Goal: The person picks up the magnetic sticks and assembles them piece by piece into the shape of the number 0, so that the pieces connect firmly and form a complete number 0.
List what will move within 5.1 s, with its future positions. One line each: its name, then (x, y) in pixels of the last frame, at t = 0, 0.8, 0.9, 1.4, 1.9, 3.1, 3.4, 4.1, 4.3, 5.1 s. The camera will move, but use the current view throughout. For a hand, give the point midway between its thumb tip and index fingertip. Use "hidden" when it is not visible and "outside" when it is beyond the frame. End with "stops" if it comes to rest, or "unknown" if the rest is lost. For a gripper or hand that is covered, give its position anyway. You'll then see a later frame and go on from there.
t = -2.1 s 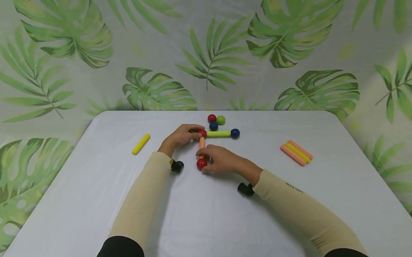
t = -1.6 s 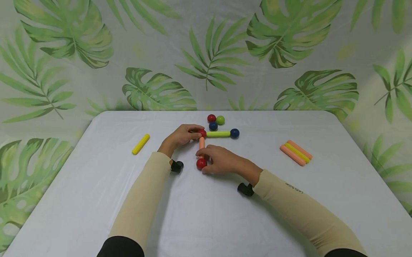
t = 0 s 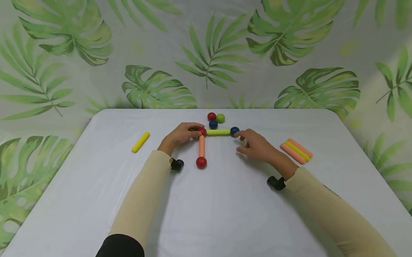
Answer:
yellow magnetic stick: (141, 142) (141, 142) (141, 142) (141, 142) (141, 142) (141, 148) (139, 152) (174, 175) (186, 178) (198, 177)
left hand: (206, 130) (206, 129) (206, 129) (204, 129) (161, 126) (150, 139) (150, 143) (181, 162) (192, 165) (201, 166)
right hand: (238, 142) (236, 131) stops

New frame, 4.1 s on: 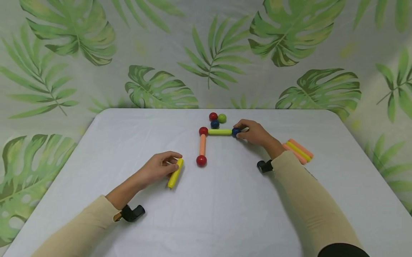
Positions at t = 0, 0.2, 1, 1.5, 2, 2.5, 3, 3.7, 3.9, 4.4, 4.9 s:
yellow magnetic stick: (176, 173) (188, 176) (200, 176) (199, 176) (203, 178) stops
left hand: (183, 161) (193, 164) (203, 165) (202, 166) (197, 158) (206, 158) stops
right hand: (238, 131) (238, 131) (238, 131) (238, 131) (238, 131) (238, 131) (238, 130) (232, 122) (224, 123) (218, 124) (218, 123)

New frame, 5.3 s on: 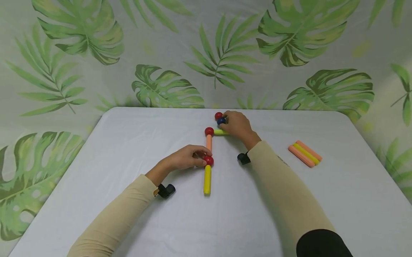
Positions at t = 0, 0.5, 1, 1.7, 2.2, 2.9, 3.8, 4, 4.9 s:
blue magnetic ball: (221, 122) (236, 129) (242, 165) (236, 176) (223, 194) (209, 196) (207, 196) stops
left hand: (212, 159) (212, 159) (212, 158) (212, 155) (211, 155) (212, 155) (212, 155) (211, 155) (205, 154)
right hand: (225, 122) (238, 130) (242, 164) (238, 176) (224, 194) (210, 196) (209, 196) (209, 196) (217, 191)

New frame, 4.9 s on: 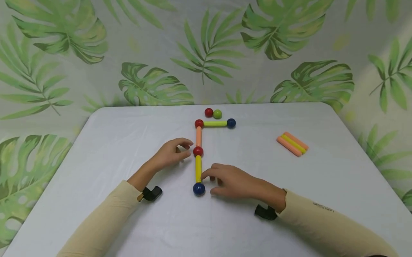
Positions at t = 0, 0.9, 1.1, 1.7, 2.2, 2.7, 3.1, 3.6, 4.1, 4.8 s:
orange magnetic stick: (289, 146) (289, 146) (289, 146) (282, 146) (277, 153) (274, 157) (259, 164) (239, 178) (225, 184) (219, 191)
left hand: (195, 150) (203, 188) stops
right hand: (209, 185) (281, 141) (283, 144) (282, 144) (273, 150) (269, 153) (258, 161) (238, 177) (224, 183) (216, 189)

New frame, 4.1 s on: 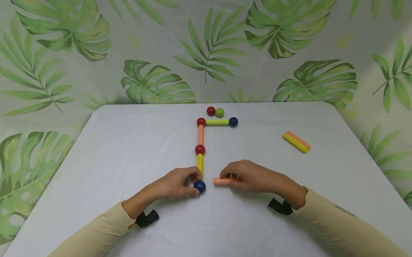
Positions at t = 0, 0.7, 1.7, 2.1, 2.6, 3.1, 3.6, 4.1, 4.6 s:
orange magnetic stick: (229, 182) (221, 189) stops
green magnetic ball: (220, 113) (220, 113) (220, 113) (220, 113) (220, 113) (220, 113) (220, 113) (222, 113) (228, 119)
right hand: (227, 182) (219, 188) (217, 187) (218, 185) (232, 126) (223, 109) (222, 113) (224, 110) (229, 117)

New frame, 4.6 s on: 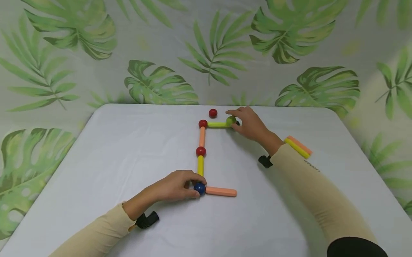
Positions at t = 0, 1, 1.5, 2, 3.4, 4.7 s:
green magnetic ball: (231, 122) (248, 180) (244, 192) stops
right hand: (232, 119) (249, 181) (246, 192) (237, 194) stops

